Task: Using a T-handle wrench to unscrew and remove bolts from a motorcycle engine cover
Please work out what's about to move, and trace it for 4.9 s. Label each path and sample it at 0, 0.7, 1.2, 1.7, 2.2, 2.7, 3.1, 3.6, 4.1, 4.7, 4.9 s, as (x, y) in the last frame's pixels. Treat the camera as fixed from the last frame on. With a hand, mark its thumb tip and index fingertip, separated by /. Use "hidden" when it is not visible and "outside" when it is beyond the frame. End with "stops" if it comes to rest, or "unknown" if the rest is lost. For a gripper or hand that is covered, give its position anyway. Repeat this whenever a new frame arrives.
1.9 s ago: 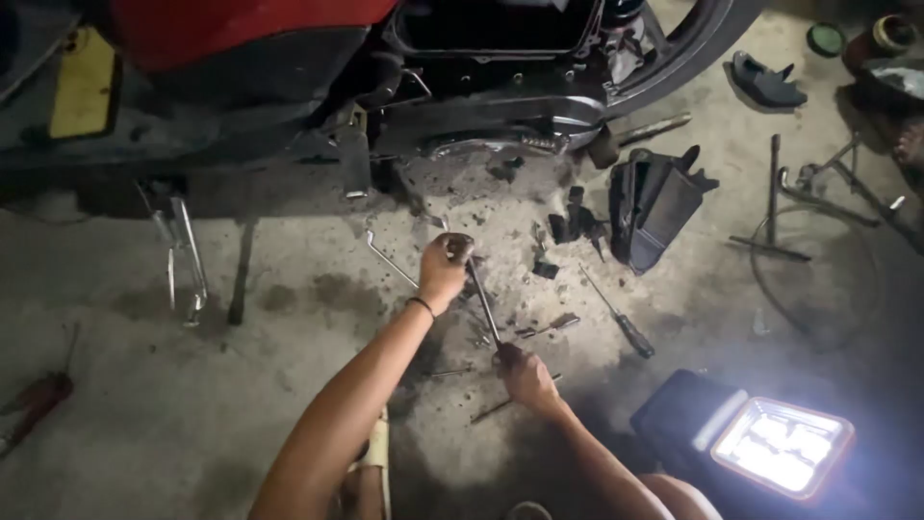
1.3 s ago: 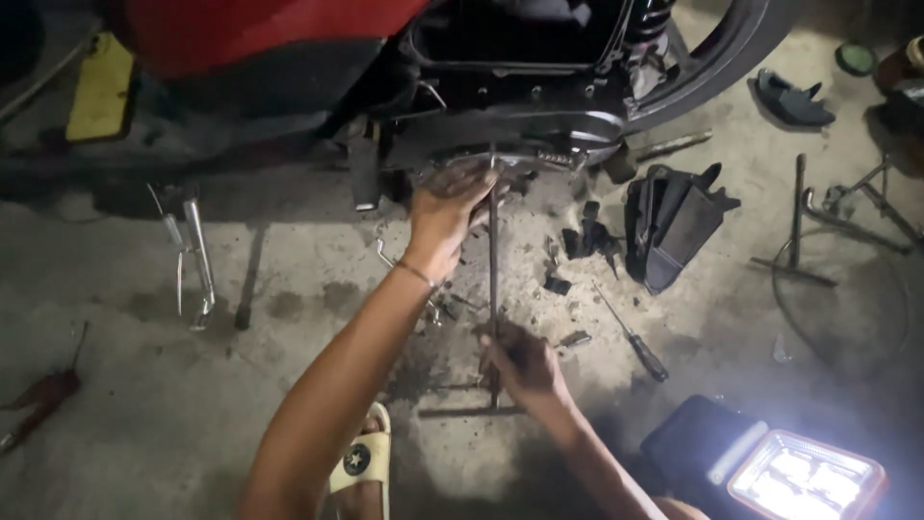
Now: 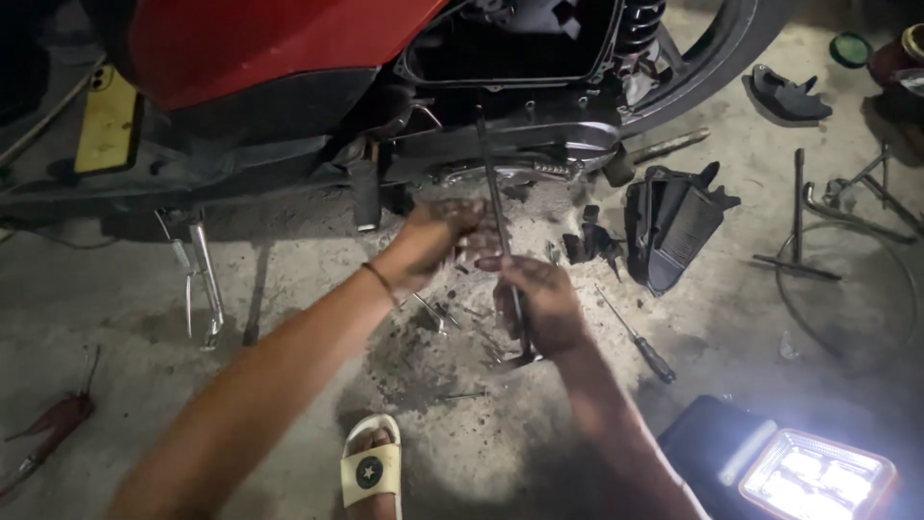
T-handle socket wrench: (502, 243) (485, 243) (481, 237) (493, 240) (499, 242) (518, 285) (557, 369) (529, 339) (536, 362) (525, 371) (525, 367)
left hand: (500, 208)/(491, 207) (502, 245)/(487, 237) (485, 244)/(485, 231) (493, 231)/(499, 216) (499, 220)/(504, 204) (493, 270)/(493, 245) (445, 314)/(452, 309) (463, 313)/(470, 311) (491, 267)/(496, 263) (490, 263)/(499, 254) (493, 257)/(502, 248)
right hand: (503, 260)/(490, 269) (484, 315)/(493, 303) (476, 302)/(480, 300) (483, 288)/(490, 287) (489, 290)/(505, 282) (521, 323)/(518, 312) (557, 420)/(551, 410) (534, 392)/(527, 380) (545, 423)/(535, 405) (532, 417)/(533, 410) (530, 411)/(526, 406)

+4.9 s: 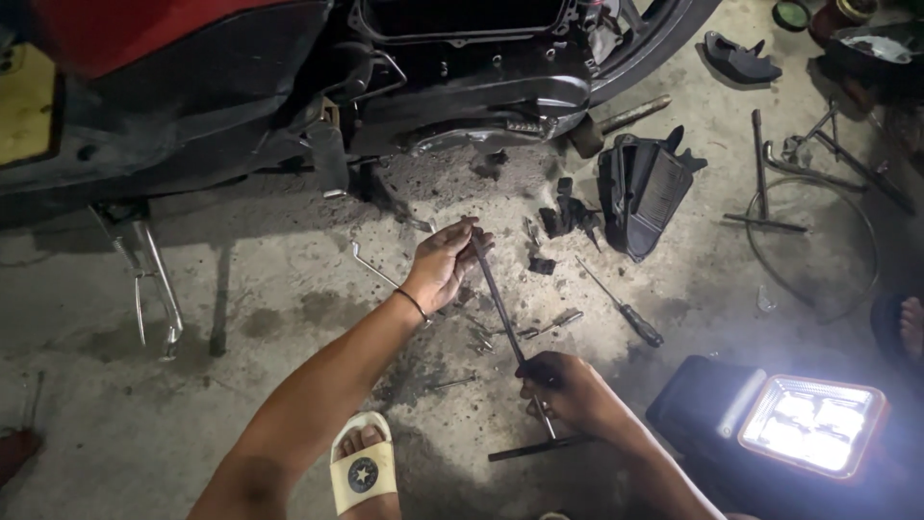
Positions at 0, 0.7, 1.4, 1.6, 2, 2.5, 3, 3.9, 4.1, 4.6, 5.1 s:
T-handle socket wrench: (514, 341) (517, 302) (532, 219) (537, 219) (530, 222) (529, 224) (532, 224) (525, 201) (522, 207) (524, 204) (529, 202)
small metal bolt: (468, 222) (479, 175) hidden hidden hidden hidden hidden hidden hidden hidden hidden
left hand: (469, 232)/(477, 222) (481, 190)/(487, 192) (510, 91)/(504, 96) (514, 83)/(508, 91) (509, 81)/(501, 86) (508, 84)/(505, 89) (502, 86)/(499, 88) (518, 182)/(522, 175) (518, 184)/(515, 174) (539, 176)/(528, 176) (508, 176)/(511, 165)
right hand: (524, 385)/(519, 381) (531, 350)/(523, 336) (539, 254)/(534, 244) (546, 254)/(546, 244) (540, 248)/(534, 243) (532, 247)/(531, 245) (535, 245)/(530, 241) (533, 227)/(522, 229) (590, 211)/(577, 224) (521, 258)/(538, 244) (589, 204)/(553, 221)

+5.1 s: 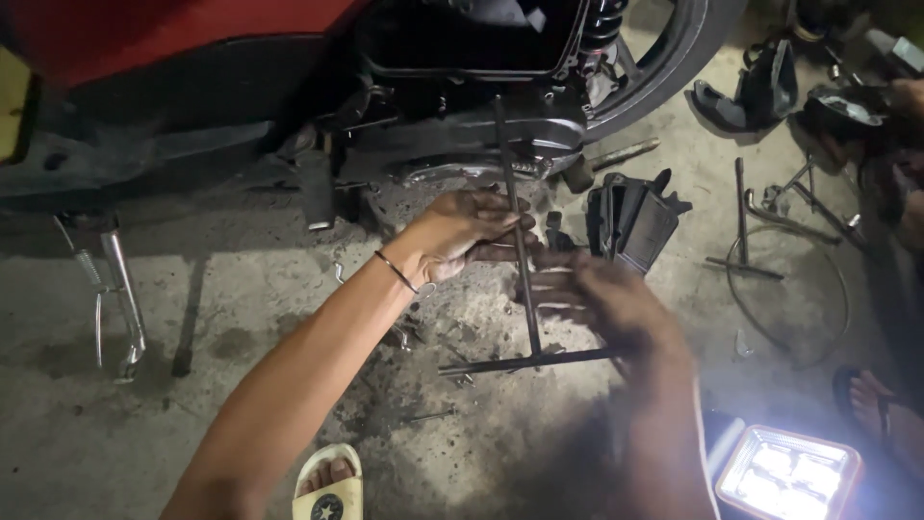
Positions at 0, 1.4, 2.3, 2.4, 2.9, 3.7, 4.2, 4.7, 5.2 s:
T-handle socket wrench: (518, 240) (572, 314) (556, 326) (555, 326) (551, 320) (583, 259) (589, 251) (583, 245) (582, 243)
left hand: (498, 213)/(502, 201) (459, 346)/(456, 349) (489, 199)/(491, 194) (486, 198)/(487, 192) (501, 200)/(501, 191) (555, 129)/(557, 131) (560, 121)/(561, 122) stops
right hand: (579, 252)/(542, 262) (571, 360)/(569, 349) (565, 381)/(561, 377) (564, 381)/(561, 377) (564, 378)/(558, 372) (585, 287)/(570, 279) (590, 270)/(576, 272) (581, 271)/(571, 277) (583, 260)/(569, 266)

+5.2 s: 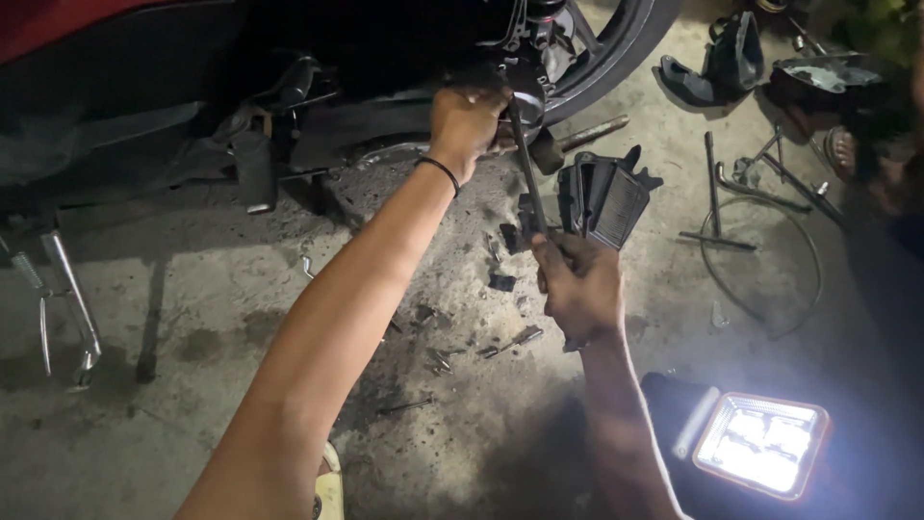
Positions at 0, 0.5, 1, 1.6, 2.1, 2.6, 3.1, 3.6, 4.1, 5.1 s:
T-handle socket wrench: (540, 221) (539, 218) (548, 206) (522, 213) (533, 206) (534, 208) (538, 208) (536, 211) (562, 302) (519, 346)
left hand: (512, 92)/(509, 99) (519, 89)/(515, 97) (527, 137)/(533, 137) (526, 191)/(521, 176) (557, 178)/(539, 178) (526, 190)/(532, 158) (544, 174)/(528, 165) (517, 175)/(516, 172) (448, 353)/(441, 358) (451, 220)/(449, 199)
right hand: (537, 236)/(526, 244) (536, 240)/(527, 255) (540, 220)/(533, 236) (712, 242)/(723, 247) (539, 256)/(547, 237) (524, 247)/(539, 250) (510, 265)/(550, 264) (531, 218)/(522, 241) (534, 324)/(533, 334) (506, 378)/(507, 386)

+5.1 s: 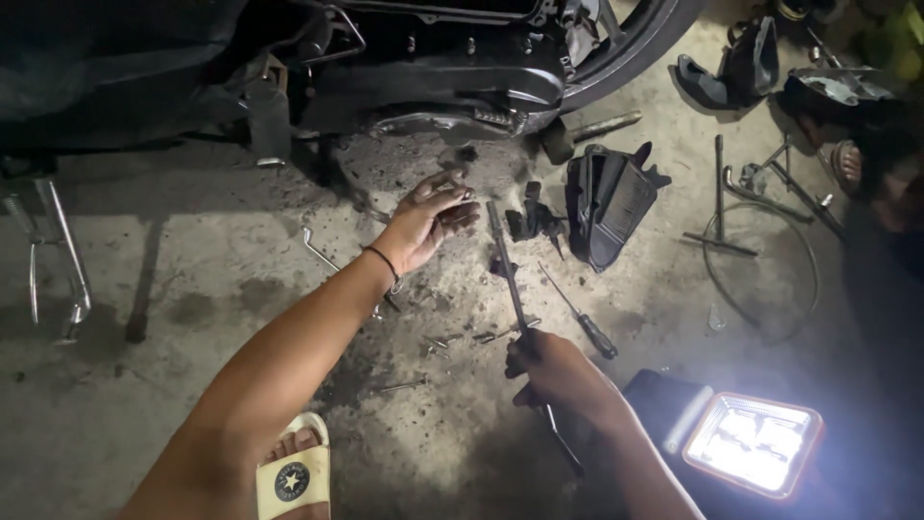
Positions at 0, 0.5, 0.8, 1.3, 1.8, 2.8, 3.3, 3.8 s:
T-handle socket wrench: (523, 325) (518, 325) (509, 321) (505, 320) (426, 257) (397, 218) (386, 212) (367, 211)
small metal bolt: (465, 198) (470, 194) (462, 199) (455, 186) (383, 112) hidden hidden hidden
left hand: (462, 193)/(461, 172) (466, 198)/(468, 180) (469, 197)/(468, 177) (455, 197)/(452, 172) (390, 137)/(388, 135) (364, 85)/(364, 78) (358, 78)/(360, 82) (372, 180)/(373, 184)
right hand: (508, 355)/(507, 364) (510, 355)/(505, 363) (501, 347)/(497, 359) (492, 343)/(490, 354) (409, 300)/(400, 304) (371, 230)/(362, 240) (353, 226)/(346, 240) (327, 212)/(330, 236)

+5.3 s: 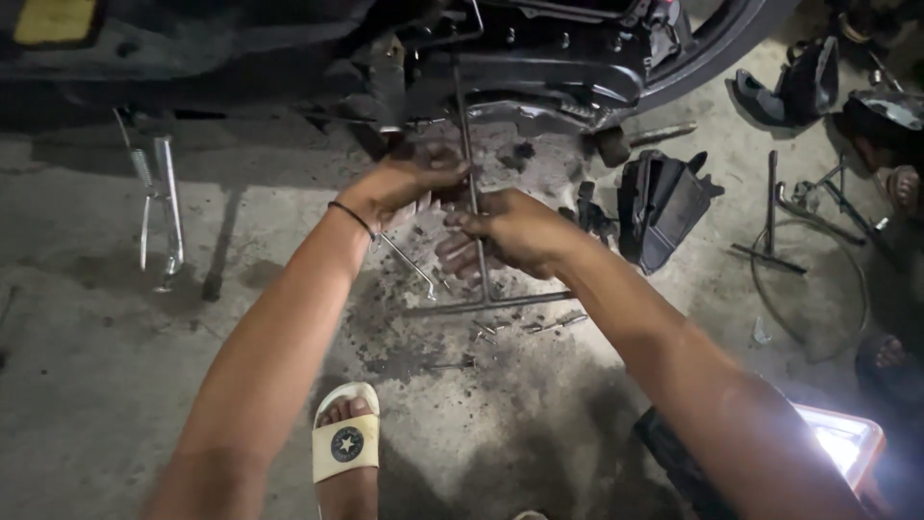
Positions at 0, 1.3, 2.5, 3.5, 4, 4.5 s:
T-handle socket wrench: (472, 195) (548, 348) (508, 353) (439, 264) (450, 250) (460, 250)
left hand: (483, 178)/(474, 158) (475, 257)/(469, 256) (484, 253)/(484, 247) (395, 150)/(391, 143) (395, 126)/(404, 81) (377, 147)/(382, 97)
right hand: (451, 219)/(444, 221) (545, 390)/(534, 390) (508, 395)/(499, 381) (424, 312)/(426, 306) (440, 311)/(436, 302) (446, 312)/(439, 301)

